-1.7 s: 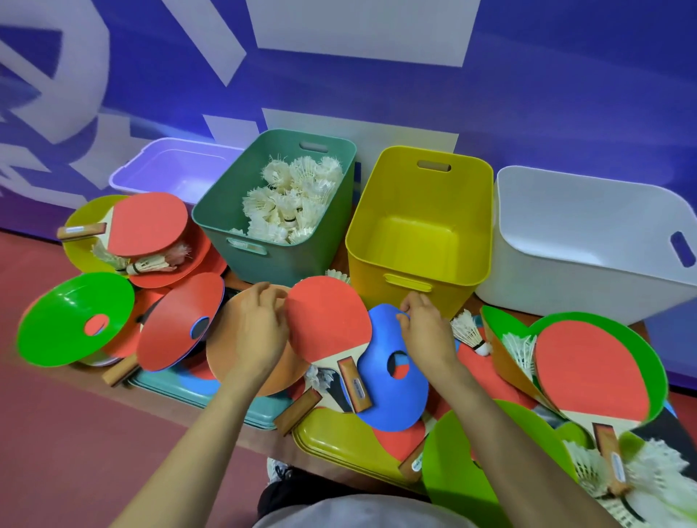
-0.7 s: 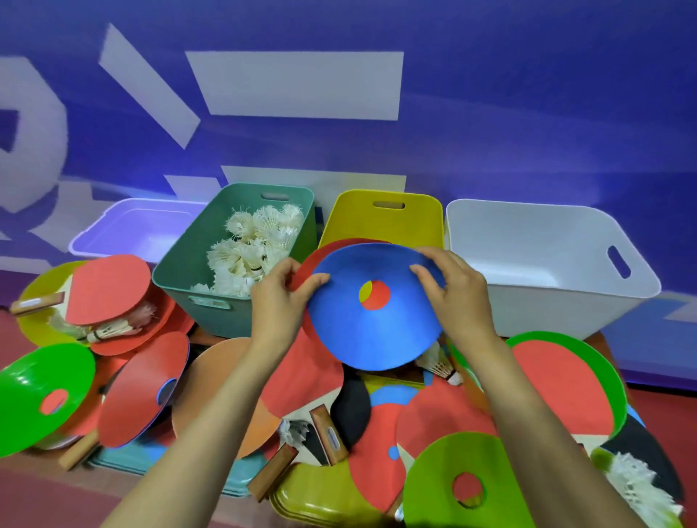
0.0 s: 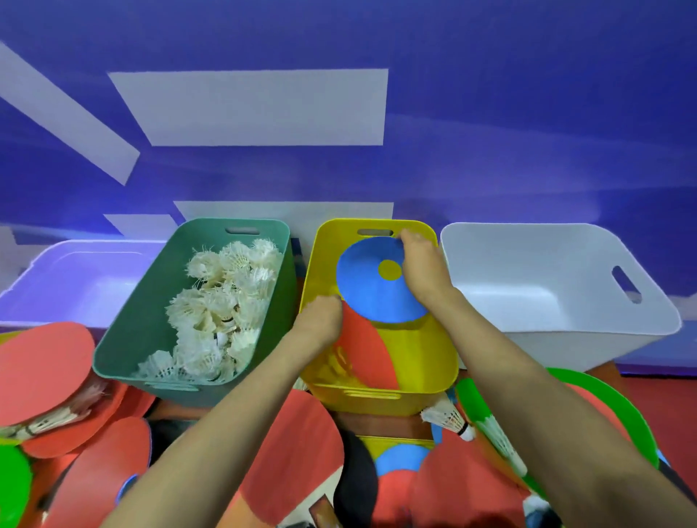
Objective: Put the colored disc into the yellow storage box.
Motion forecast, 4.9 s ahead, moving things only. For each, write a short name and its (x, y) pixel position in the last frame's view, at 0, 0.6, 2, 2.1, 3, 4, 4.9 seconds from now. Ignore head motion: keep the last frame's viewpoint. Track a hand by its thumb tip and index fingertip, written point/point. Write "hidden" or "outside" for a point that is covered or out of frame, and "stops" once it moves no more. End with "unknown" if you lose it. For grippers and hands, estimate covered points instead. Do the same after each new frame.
blue disc cone: (383, 279) (393, 309) (393, 309) (393, 309) (393, 309) (393, 309) hidden
red disc cone: (365, 348) (380, 365) (380, 365) (380, 365) (380, 365) (380, 365) hidden
lime green disc cone: hidden hidden outside (454, 524) (398, 390) (377, 279) (375, 302)
dark green disc cone: hidden hidden hidden hidden (331, 408) (367, 355) (349, 354)
left hand: (326, 310)/(333, 305) (359, 303)/(360, 287) (420, 493)/(420, 495) (406, 470)/(410, 475) (326, 341)/(327, 367) (324, 323)/(338, 307) (373, 317)/(373, 297)
right hand: (413, 250)/(401, 243) (383, 261)/(374, 247) (477, 481)/(473, 467) (472, 494)/(467, 467) (449, 331)/(431, 315) (408, 256)/(394, 233) (409, 298)/(404, 272)

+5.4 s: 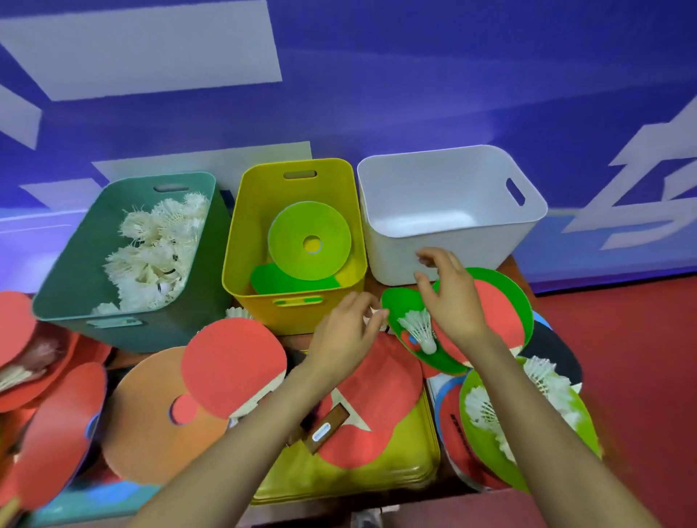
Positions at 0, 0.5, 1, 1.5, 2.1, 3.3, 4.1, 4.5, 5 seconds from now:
white shuttlecock: (419, 330) (419, 335) (418, 321) (474, 351) (474, 343) (89, 262) hidden hidden hidden
white shuttlecock: (541, 376) (541, 376) (541, 376) (571, 402) (522, 344) (134, 235) hidden hidden hidden
left hand: (386, 309)/(379, 309) (404, 344)/(387, 321) (413, 328)/(403, 327) (465, 366)/(457, 362) (468, 358)/(458, 354) (91, 261)/(101, 261) (196, 277)/(199, 262) (375, 349)/(374, 332) (492, 426)/(490, 398)
right hand: (421, 273)/(418, 254) (425, 321)/(417, 310) (427, 327)/(419, 301) (512, 364)/(523, 341) (544, 353)/(520, 320) (154, 227)/(139, 221) (219, 257)/(214, 234) (400, 321)/(398, 296) (518, 395)/(521, 383)

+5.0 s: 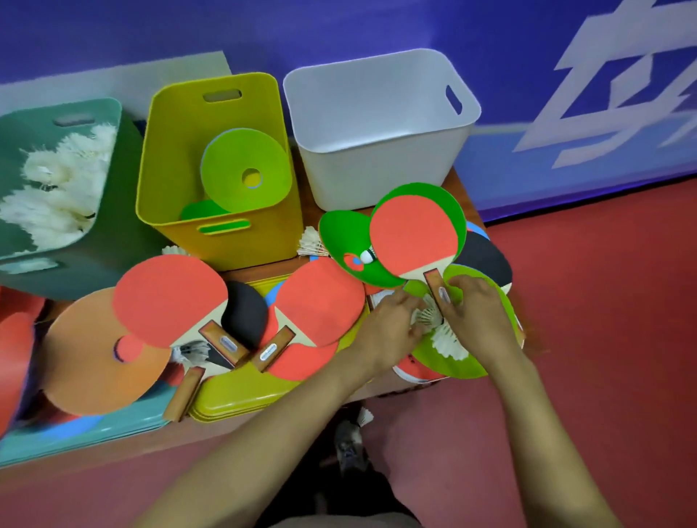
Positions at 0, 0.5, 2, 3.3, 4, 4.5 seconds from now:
white shuttlecock: (427, 316) (421, 309) (361, 353) (320, 457) (331, 450) (301, 478)
white shuttlecock: (364, 416) (364, 416) (364, 416) (350, 439) (347, 433) (326, 474)
left hand: (421, 324)/(421, 301) (420, 321)/(417, 324) (370, 386)/(368, 384) (327, 467)/(324, 464) (336, 458)/(332, 456) (308, 505)/(312, 504)
right hand: (446, 295)/(450, 285) (456, 309)/(451, 299) (392, 366)/(377, 338) (358, 437)/(347, 429) (352, 426)/(347, 425) (335, 471)/(323, 468)

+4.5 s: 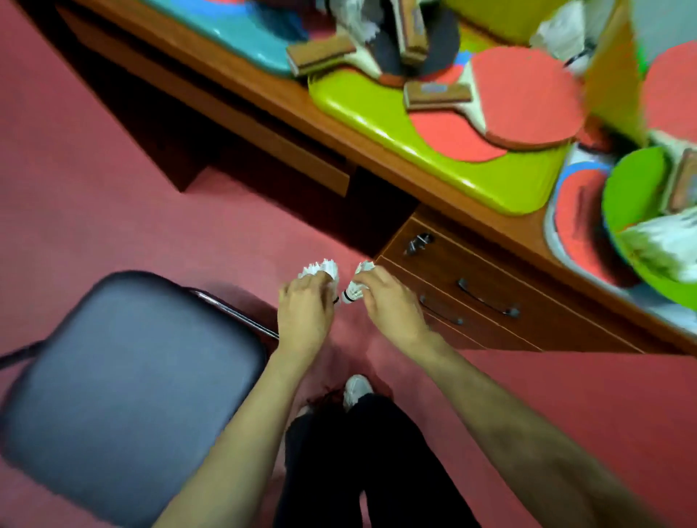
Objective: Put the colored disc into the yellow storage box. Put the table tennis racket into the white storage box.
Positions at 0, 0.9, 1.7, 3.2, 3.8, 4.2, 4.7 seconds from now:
white shuttlecock: (322, 274) outside outside hidden hidden hidden hidden
white shuttlecock: (357, 283) outside outside hidden hidden hidden hidden
left hand: (322, 290)/(326, 293) outside outside outside outside outside outside
right hand: (367, 288)/(357, 277) outside outside outside outside (391, 14)/outside (480, 28)/outside

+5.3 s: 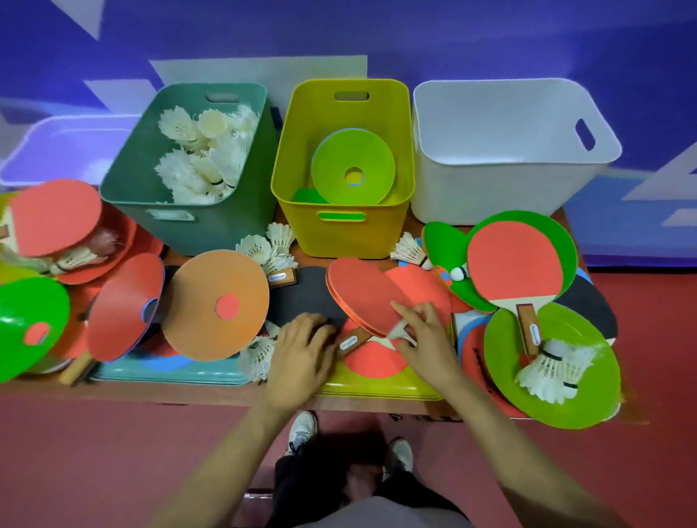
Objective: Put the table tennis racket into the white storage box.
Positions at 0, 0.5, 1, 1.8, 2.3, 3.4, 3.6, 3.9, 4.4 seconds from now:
red table tennis racket: (369, 297) (366, 297) (371, 289) (387, 285) (374, 277) (489, 86) (490, 119) (463, 161) (467, 183)
red table tennis racket: (419, 296) (419, 296) (419, 296) (426, 302) (354, 303) (391, 117) (397, 112) (425, 109) (458, 111)
white shuttlecock: (258, 358) (265, 328) (296, 297) (304, 255) stops
left hand: (331, 346)/(331, 331) (283, 350)/(289, 345) (301, 339)/(310, 328) (361, 335)/(353, 319) (310, 346)/(302, 325) (359, 143)/(343, 130) (367, 139)/(352, 129) (396, 132)/(381, 119) (422, 115)/(417, 106)
right hand: (400, 341)/(390, 302) (394, 344)/(387, 304) (394, 337)/(391, 298) (410, 336)/(405, 297) (413, 329)/(401, 288) (539, 118)/(525, 84) (541, 133)/(520, 110) (520, 156)/(490, 147) (505, 183)/(506, 164)

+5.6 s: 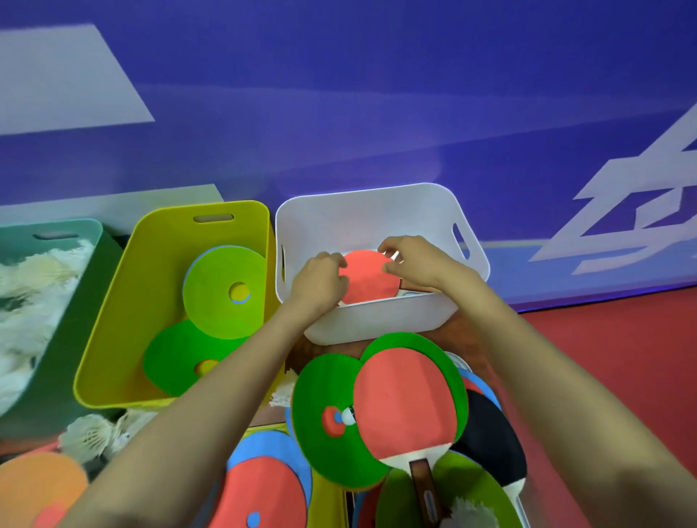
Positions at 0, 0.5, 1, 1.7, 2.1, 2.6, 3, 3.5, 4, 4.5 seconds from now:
white shuttlecock: outside outside outside outside outside outside (131, 489) outside outside (4, 302)
white shuttlecock: outside outside outside outside outside (430, 482) (207, 421) outside (17, 270) (36, 270)
left hand: (343, 279)/(343, 265) (362, 407)/(351, 372) (361, 423)/(351, 387) (420, 527)/(403, 487) outside/(444, 511) (396, 527)/(376, 511) (132, 479)/(84, 490) outside outside outside
right hand: (383, 265)/(378, 248) (412, 372)/(405, 343) (411, 395)/(411, 356) (415, 459)/(408, 429) outside/(461, 495) (447, 490)/(428, 475) (224, 429)/(209, 421) outside (25, 257)/(22, 248) (50, 279)/(38, 274)

